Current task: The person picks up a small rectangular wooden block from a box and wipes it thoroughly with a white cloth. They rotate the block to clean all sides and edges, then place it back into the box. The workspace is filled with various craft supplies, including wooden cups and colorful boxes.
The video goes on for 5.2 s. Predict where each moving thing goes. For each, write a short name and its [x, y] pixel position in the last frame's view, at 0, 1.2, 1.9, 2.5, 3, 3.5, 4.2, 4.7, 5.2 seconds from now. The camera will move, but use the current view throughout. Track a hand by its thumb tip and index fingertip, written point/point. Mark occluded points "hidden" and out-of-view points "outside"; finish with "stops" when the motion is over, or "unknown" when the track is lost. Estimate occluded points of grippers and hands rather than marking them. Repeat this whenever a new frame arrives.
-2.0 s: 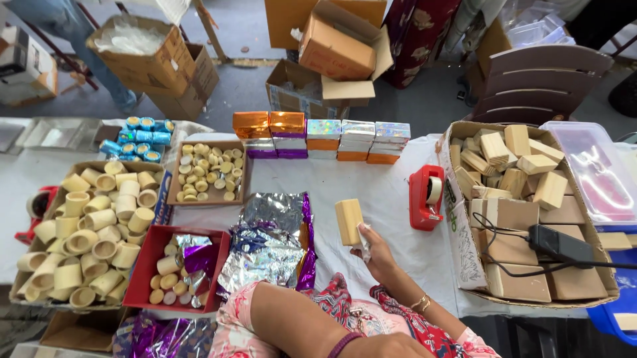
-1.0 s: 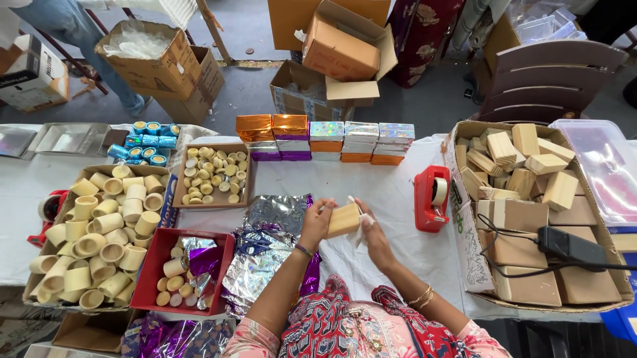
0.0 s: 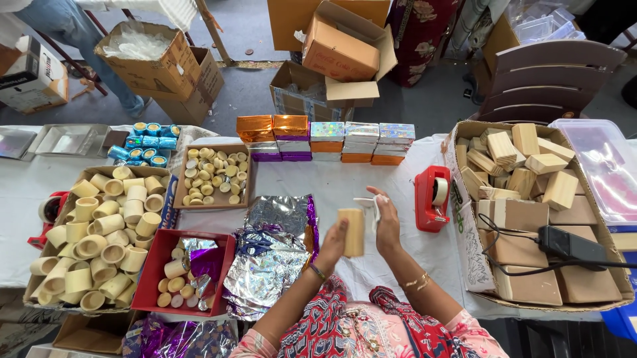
wooden block box with swivel lid: [351, 232] [347, 226] [337, 210] [340, 210] [343, 209] [356, 230] [353, 228] [346, 231] [336, 224]
white cloth: [376, 209] hidden hidden hidden [360, 216] [373, 205] [361, 203] [353, 212] [346, 216]
left hand: [345, 219]/[355, 224] [338, 214]/[339, 203] [333, 207]/[333, 195] [335, 207]/[333, 196] [332, 206]/[325, 202] [360, 230]/[361, 222] [349, 216]/[346, 198] [340, 214]/[342, 206] [334, 213]/[335, 205]
right hand: [378, 198]/[365, 192] [351, 219]/[355, 192] [351, 225]/[357, 199] [351, 221]/[355, 196] [362, 214]/[359, 205] [373, 204]/[368, 197] [362, 216]/[369, 188] [355, 227]/[358, 198] [350, 228]/[351, 201]

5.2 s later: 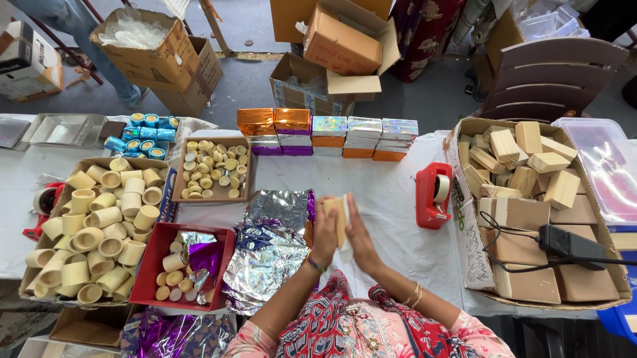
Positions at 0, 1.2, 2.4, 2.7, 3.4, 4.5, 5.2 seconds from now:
wooden block box with swivel lid: [335, 219] [343, 217] [338, 211] [347, 217] [340, 204] [347, 220] [333, 205]
white cloth: [346, 211] [352, 202] [349, 215] [355, 195] [352, 199] [343, 192] [330, 230]
left hand: [334, 208]/[334, 200] [339, 209]/[338, 202] [338, 211]/[327, 193] [338, 211]/[333, 196] [336, 204]/[326, 185] [333, 206]/[340, 195] [316, 201]/[325, 187]
right hand: [350, 223]/[351, 196] [354, 214]/[351, 198] [366, 219]/[357, 204] [360, 206]/[359, 185] [351, 214]/[355, 185] [342, 200]/[339, 176] [335, 235]/[331, 226]

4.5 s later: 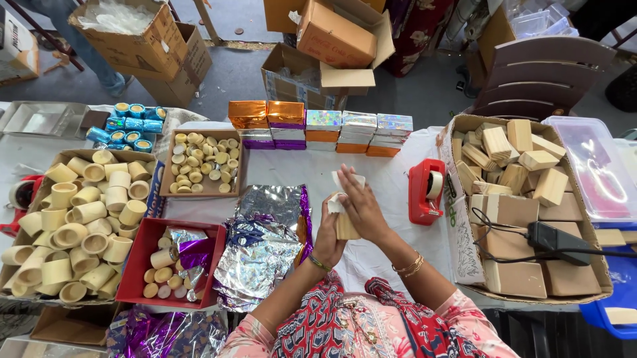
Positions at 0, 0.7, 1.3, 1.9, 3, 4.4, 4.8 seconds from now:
wooden block box with swivel lid: [345, 220] [332, 204] [349, 225] [334, 210] [341, 221] [346, 222] [345, 214]
white cloth: [342, 191] [330, 230] [342, 201] [331, 239] [364, 194] [352, 228] [358, 225]
left hand: [331, 205]/[338, 194] [315, 200]/[323, 185] [332, 210]/[338, 196] [317, 204]/[326, 190] [329, 215]/[343, 211] [344, 224]/[345, 212] [347, 224]/[341, 205]
right hand: [341, 199]/[339, 175] [334, 235]/[331, 226] [348, 213]/[339, 196] [338, 239]/[326, 225] [371, 202]/[369, 180] [355, 235]/[352, 229] [354, 225]/[353, 221]

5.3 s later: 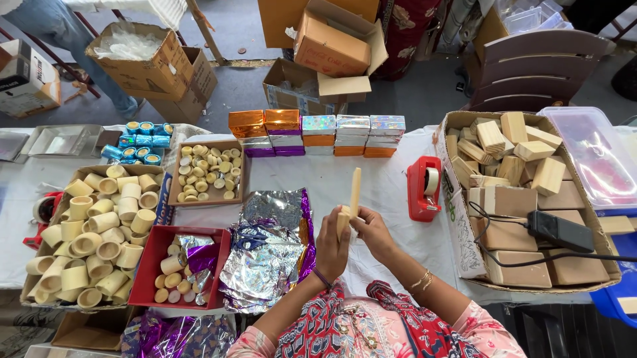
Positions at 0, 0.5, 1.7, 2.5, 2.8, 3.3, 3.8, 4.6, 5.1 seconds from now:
wooden block box with swivel lid: [345, 216] [344, 227] [315, 208] [330, 235] [323, 213] [328, 217] [330, 216] [322, 209] [323, 211]
white cloth: [356, 225] hidden [330, 231] [323, 219] [335, 222] [342, 221] [343, 218] [332, 237] [333, 237]
left hand: [346, 226]/[338, 205] [337, 222]/[344, 214] [311, 211]/[311, 197] [319, 218]/[332, 214] [323, 219]/[320, 204] [331, 222]/[324, 206] [333, 222]/[328, 206] [321, 214]/[320, 201] [325, 216]/[322, 201]
right hand: [350, 218]/[347, 216] [347, 233]/[344, 228] [325, 235]/[322, 231] [332, 230]/[325, 222] [335, 228]/[331, 219] [338, 226]/[336, 222] [338, 228]/[336, 222] [331, 241]/[327, 236] [331, 242]/[327, 237]

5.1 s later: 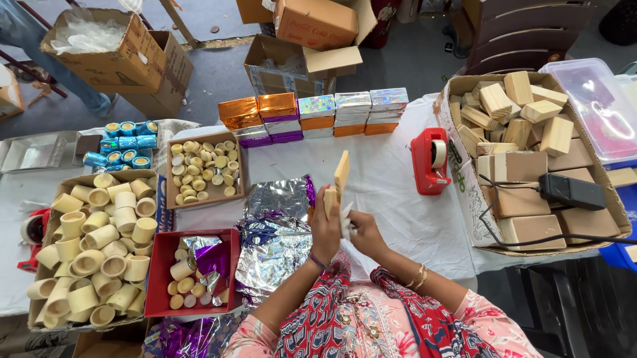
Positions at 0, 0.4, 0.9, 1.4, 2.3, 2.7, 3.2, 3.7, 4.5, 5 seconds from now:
wooden block box with swivel lid: [332, 197] [327, 193] [340, 204] [338, 203] [335, 202] [328, 205] [343, 210] [337, 209] [342, 206] [322, 199]
white cloth: [345, 222] [343, 219] [352, 204] [350, 205] [343, 231] [348, 211] [353, 217] [351, 206] [341, 232] [344, 219]
left hand: [336, 203]/[330, 187] [331, 201]/[325, 186] [343, 210]/[334, 192] [339, 209]/[333, 191] [331, 207]/[332, 193] [321, 203]/[324, 192] [349, 225]/[333, 200] [342, 215]/[331, 197] [336, 204]/[338, 198] [319, 205]/[320, 192]
right hand: [343, 227]/[339, 223] [343, 223]/[339, 221] [347, 211]/[344, 207] [348, 214]/[346, 209] [343, 238]/[345, 233] [350, 224]/[342, 214] [347, 222]/[340, 213] [345, 214]/[340, 205] [347, 236]/[343, 229] [346, 224]/[341, 218]

